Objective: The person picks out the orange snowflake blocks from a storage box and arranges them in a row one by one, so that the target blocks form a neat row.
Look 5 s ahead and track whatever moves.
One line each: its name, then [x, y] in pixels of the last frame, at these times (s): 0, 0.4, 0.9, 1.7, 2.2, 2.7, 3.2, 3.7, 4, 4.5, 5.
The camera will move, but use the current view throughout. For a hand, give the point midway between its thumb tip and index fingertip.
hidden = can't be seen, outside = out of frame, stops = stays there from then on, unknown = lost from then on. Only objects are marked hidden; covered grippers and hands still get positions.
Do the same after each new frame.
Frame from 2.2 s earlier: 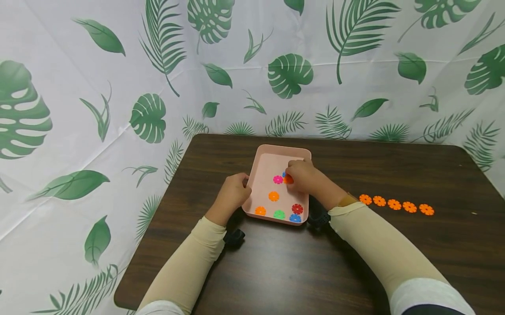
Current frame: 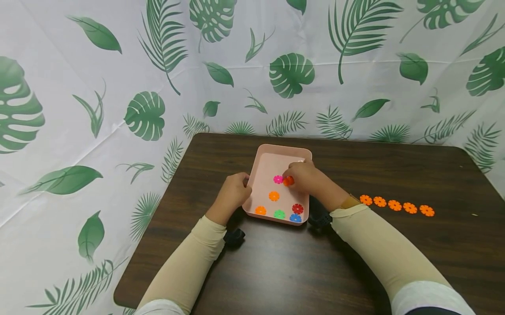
orange snowflake block: [289, 181] [288, 182] [287, 183] [287, 184] [294, 175] [357, 189] [371, 211] stops
right hand: [288, 183] [287, 185] [287, 187] [287, 187] [295, 179] [354, 192] [370, 213] [367, 212] [346, 195] [292, 186] [276, 197]

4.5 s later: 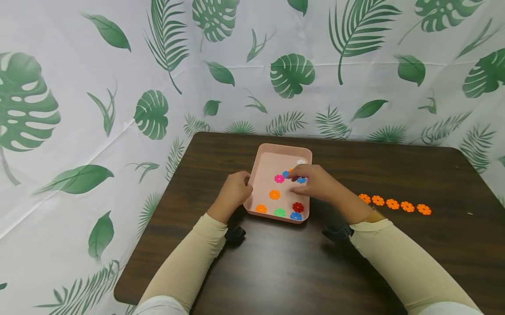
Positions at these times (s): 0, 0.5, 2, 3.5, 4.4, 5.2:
orange snowflake block: [275, 194] [275, 194] [276, 192] [386, 210] stops
right hand: [292, 185] [276, 195] [278, 195] [386, 212] [360, 190] [295, 174]

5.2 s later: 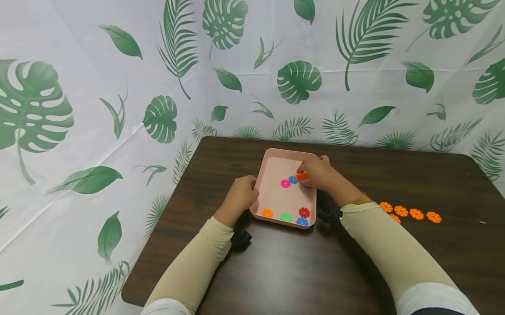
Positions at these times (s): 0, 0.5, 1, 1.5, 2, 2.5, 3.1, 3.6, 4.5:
orange snowflake block: [301, 177] [300, 176] [301, 175] [298, 171] [328, 170] [391, 188] [414, 223] [410, 225] [408, 223]
right hand: [301, 179] [301, 178] [302, 180] [299, 174] [328, 172] [390, 192] [415, 223] [413, 224] [367, 175]

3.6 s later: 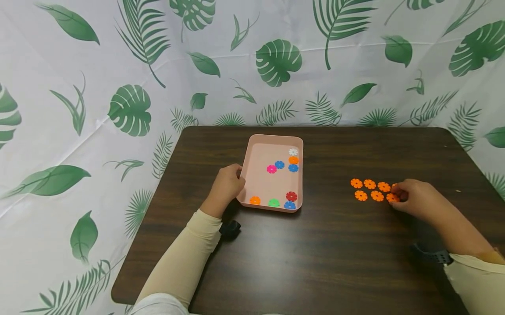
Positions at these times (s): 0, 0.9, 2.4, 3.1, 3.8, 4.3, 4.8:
orange snowflake block: [294, 160] [294, 160] [291, 159] [291, 158] [304, 149] [364, 151] [413, 187]
right hand: [396, 197] [351, 154] [293, 162] [295, 163] [307, 153] [365, 153] [417, 188]

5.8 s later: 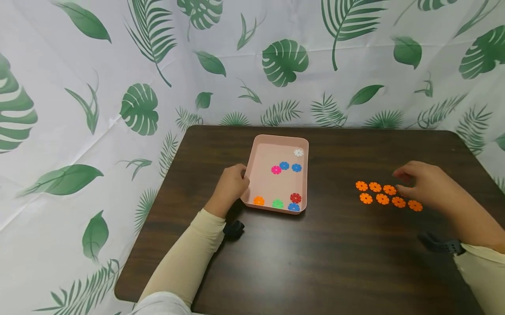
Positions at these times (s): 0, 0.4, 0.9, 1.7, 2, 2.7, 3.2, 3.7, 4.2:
right hand: [396, 183] [317, 170] [264, 197] [261, 203] [262, 202] stops

